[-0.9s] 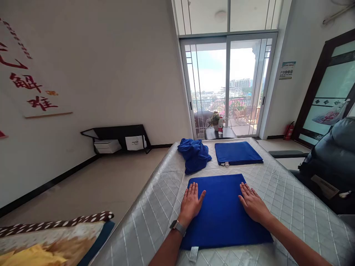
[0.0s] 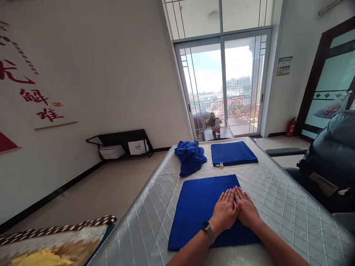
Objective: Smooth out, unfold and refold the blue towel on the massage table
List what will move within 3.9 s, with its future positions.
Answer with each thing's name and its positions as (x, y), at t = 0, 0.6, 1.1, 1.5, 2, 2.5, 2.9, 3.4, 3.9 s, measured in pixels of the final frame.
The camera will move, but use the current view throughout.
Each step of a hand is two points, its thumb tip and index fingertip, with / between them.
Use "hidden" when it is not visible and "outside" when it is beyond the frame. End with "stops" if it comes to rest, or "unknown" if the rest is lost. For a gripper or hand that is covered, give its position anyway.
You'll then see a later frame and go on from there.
left hand: (238, 206)/(236, 192) (194, 207)/(188, 195) (194, 207)/(188, 195) (216, 214)/(210, 198) (215, 229)/(211, 208) (191, 237)/(186, 216) (188, 234)/(185, 215) (238, 203)/(234, 189) (194, 201)/(189, 190)
right hand: (233, 202)/(232, 191) (232, 201)/(234, 189) (232, 210)/(234, 196) (236, 221)/(238, 205) (237, 221)/(238, 205) (236, 221)/(237, 205) (230, 197)/(232, 187) (233, 200)/(232, 189) (231, 198)/(233, 187)

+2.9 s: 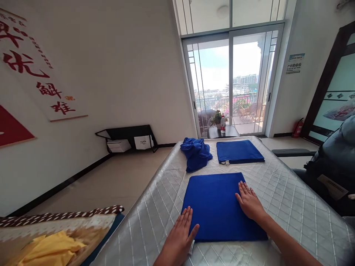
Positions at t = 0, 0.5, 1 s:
left hand: (196, 226)/(193, 207) (246, 199)/(242, 186) (202, 195)/(196, 185)

